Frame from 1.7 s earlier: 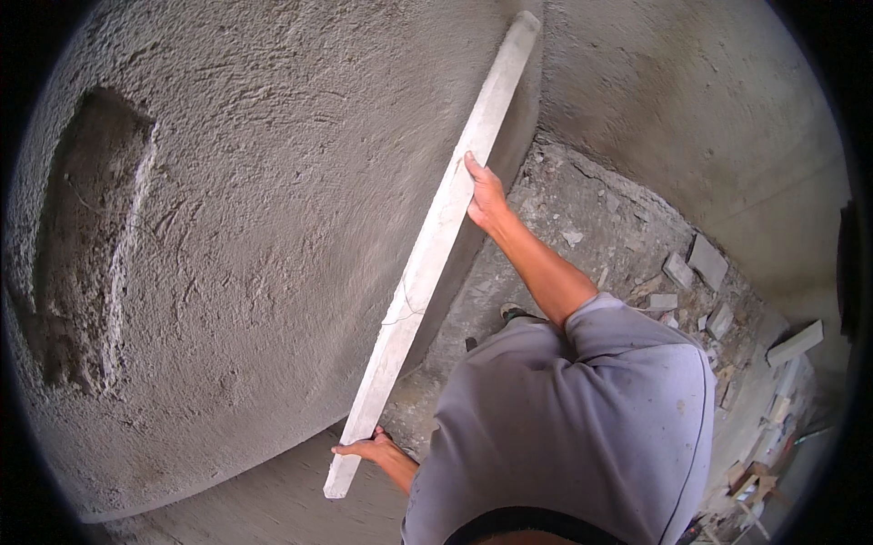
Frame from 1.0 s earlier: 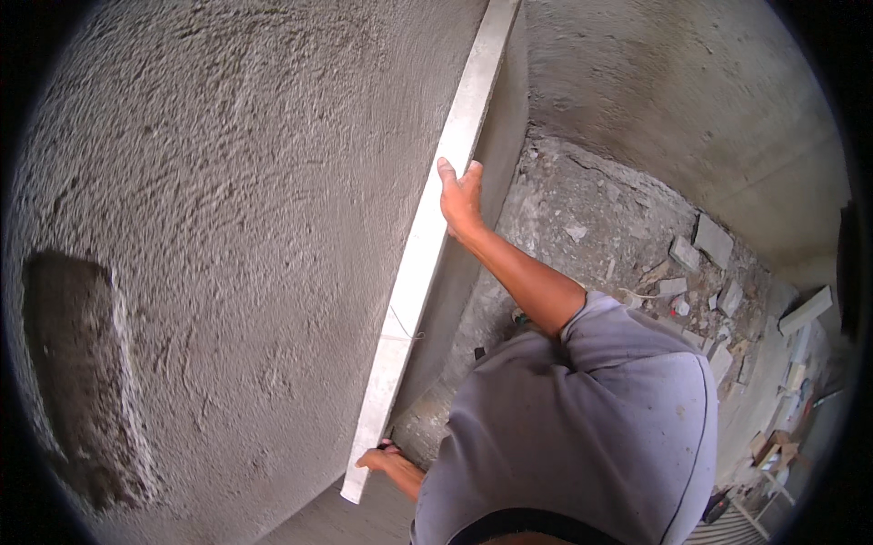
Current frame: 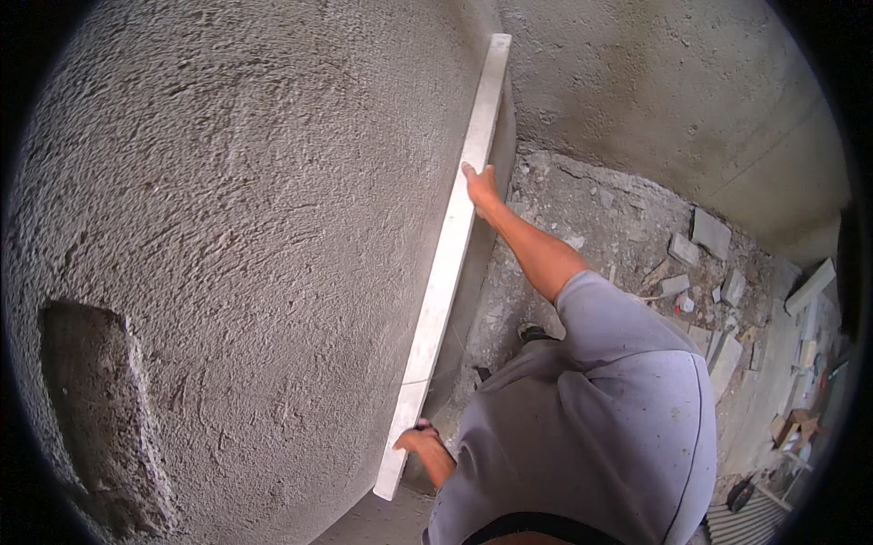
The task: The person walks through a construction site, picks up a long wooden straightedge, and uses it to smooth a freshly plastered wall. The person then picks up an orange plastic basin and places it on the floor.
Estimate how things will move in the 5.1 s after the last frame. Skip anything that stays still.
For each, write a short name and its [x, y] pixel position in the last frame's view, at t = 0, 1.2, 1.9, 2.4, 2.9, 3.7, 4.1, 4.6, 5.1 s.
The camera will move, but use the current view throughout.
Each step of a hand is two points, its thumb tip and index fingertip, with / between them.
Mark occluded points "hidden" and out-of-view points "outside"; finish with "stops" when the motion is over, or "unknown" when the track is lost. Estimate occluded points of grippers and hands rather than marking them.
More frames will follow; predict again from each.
long wooden straightedge: [449, 259] [385, 241] [436, 310] [465, 316] [463, 348] [458, 396] [455, 424] [443, 398] [459, 376]
left hand: [390, 448]/[405, 426] [335, 490]/[344, 469] [385, 466]/[385, 449] [397, 492]/[402, 468] [397, 500]/[393, 482] [388, 532]/[382, 515] [417, 490]/[409, 480] [441, 429]/[429, 424] [494, 400]/[464, 383]
right hand: [463, 163]/[483, 168] [419, 109]/[432, 105] [475, 176]/[465, 176] [503, 185]/[480, 195] [511, 200]/[487, 215] [509, 253]/[489, 266] [507, 320]/[522, 316] [543, 335]/[556, 331] [484, 365]/[476, 330]

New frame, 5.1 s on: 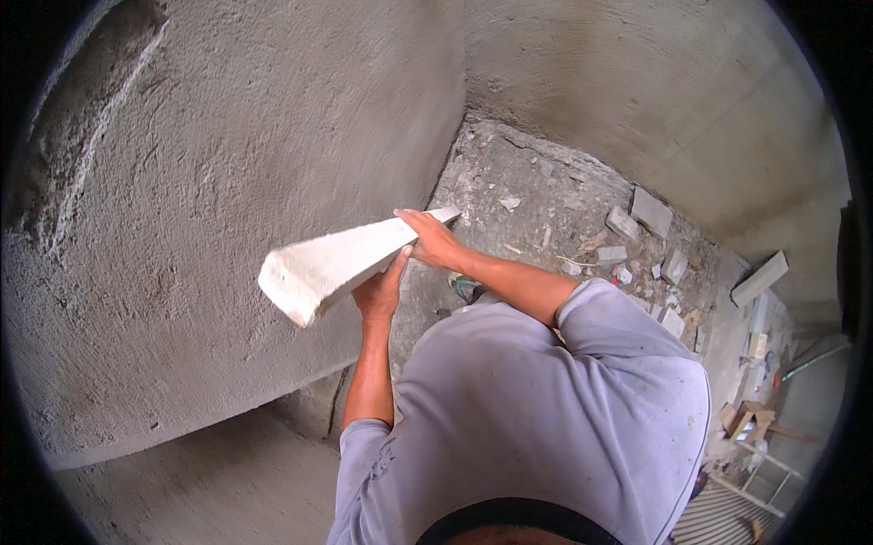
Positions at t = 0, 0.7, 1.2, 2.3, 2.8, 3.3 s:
long wooden straightedge: [375, 243] [377, 159] [369, 124] [377, 165] [382, 165] [372, 148]
left hand: [405, 248]/[378, 236] [320, 214]/[286, 196] [86, 326]/[53, 358] unknown
right hand: [404, 251]/[398, 211] [387, 207]/[388, 179] [372, 163]/[381, 137] [360, 138]/[366, 127] [362, 139]/[366, 126] [362, 144]/[373, 124]

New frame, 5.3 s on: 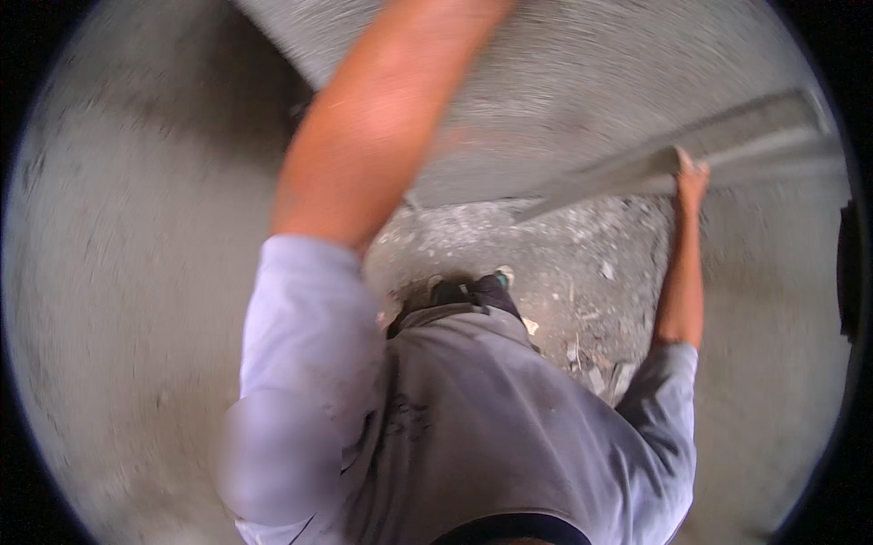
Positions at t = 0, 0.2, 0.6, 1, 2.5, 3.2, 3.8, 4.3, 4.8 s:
long wooden straightedge: [666, 162] [693, 150] [683, 134] [771, 110] hidden [757, 128] [748, 150] [740, 180] [742, 181]
right hand: [681, 157]/[694, 160] [672, 154]/[685, 159] [658, 136]/[671, 150] [755, 104]/[763, 124] unknown

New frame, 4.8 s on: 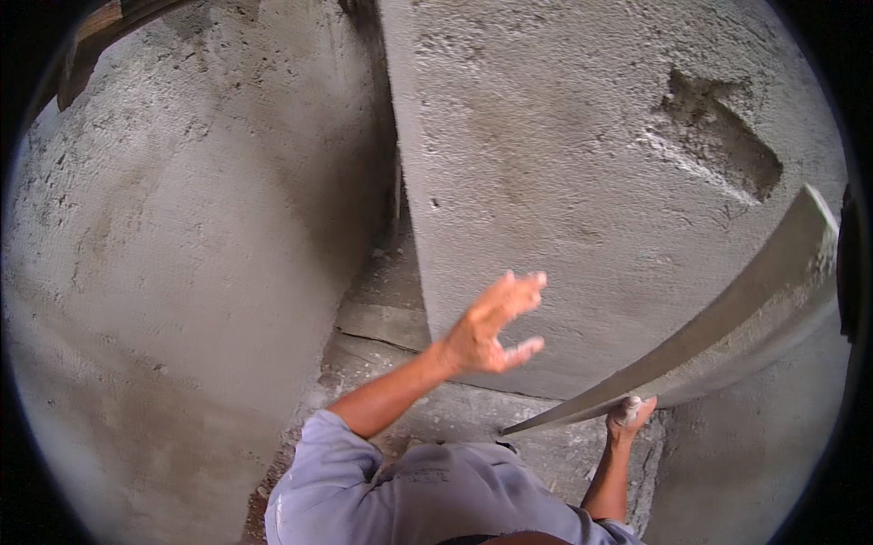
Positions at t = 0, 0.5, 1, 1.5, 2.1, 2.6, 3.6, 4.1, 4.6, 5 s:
long wooden straightedge: [689, 357] [448, 285] [301, 317] [330, 317] [346, 282] [370, 272] [236, 378] [240, 354] [309, 259] [344, 213]
left hand: [535, 346]/[539, 296] [420, 401]/[412, 360] [346, 383]/[341, 374] [354, 373]/[343, 367] [360, 360]/[346, 364] [371, 356]/[356, 351] [299, 387]/[287, 383] [303, 374]/[287, 370] [334, 278]/[313, 271] [360, 196]/[337, 189]
right hand: [622, 393]/[627, 381] [406, 362]/[409, 337] [309, 361]/[313, 334] [365, 346]/[372, 305] [500, 207]/[518, 181] [501, 201]/[516, 176] [495, 202]/[514, 177] [495, 204]/[514, 181] [498, 212]/[517, 186] [496, 209]/[524, 185]

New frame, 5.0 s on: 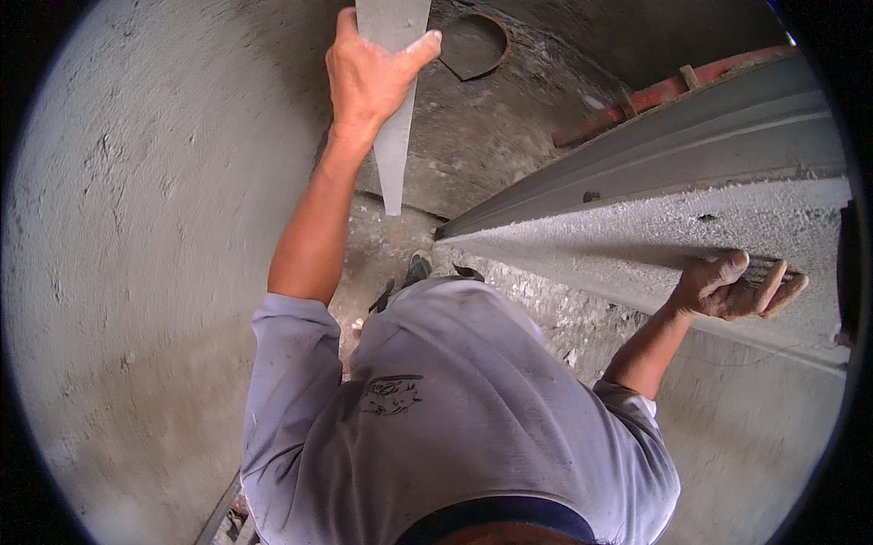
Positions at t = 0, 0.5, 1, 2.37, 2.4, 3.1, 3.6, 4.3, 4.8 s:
long wooden straightedge: [393, 68] [432, 69] [425, 50] [442, 53] [445, 57] [395, 49] [377, 57] [369, 57] [343, 12]
left hand: [438, 42]/[376, 18] [445, 102]/[414, 82] [449, 67]/[415, 47] [464, 76]/[435, 53] [461, 82]/[434, 61] [429, 61]/[396, 40] [407, 83]/[377, 66] [398, 85]/[371, 70] [390, 68]/[370, 55]
right hand: [742, 251]/[783, 257] [745, 262]/[785, 268] [740, 274]/[772, 267] [741, 276]/[770, 274] [741, 280]/[770, 278] [746, 290]/[773, 290] [749, 287]/[772, 286] [753, 293]/[775, 292] [719, 261]/[776, 284]

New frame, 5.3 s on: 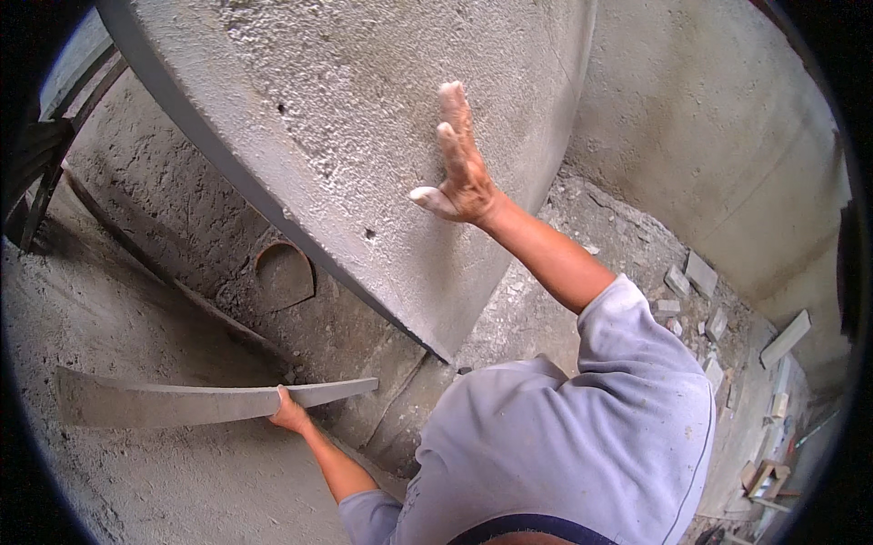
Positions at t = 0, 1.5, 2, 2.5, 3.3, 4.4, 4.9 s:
long wooden straightedge: [225, 403] [216, 411] [211, 410] [210, 395] [207, 392] [209, 375] [214, 373]
left hand: [280, 386]/[266, 393] [231, 390]/[223, 403] [227, 387]/[218, 402] [228, 376]/[210, 390] [224, 372]/[208, 386] [227, 356]/[208, 369] [231, 353]/[207, 367]
right hand: [410, 208]/[436, 126] [405, 220]/[414, 130] [406, 234]/[418, 133] [420, 240]/[439, 131] unknown

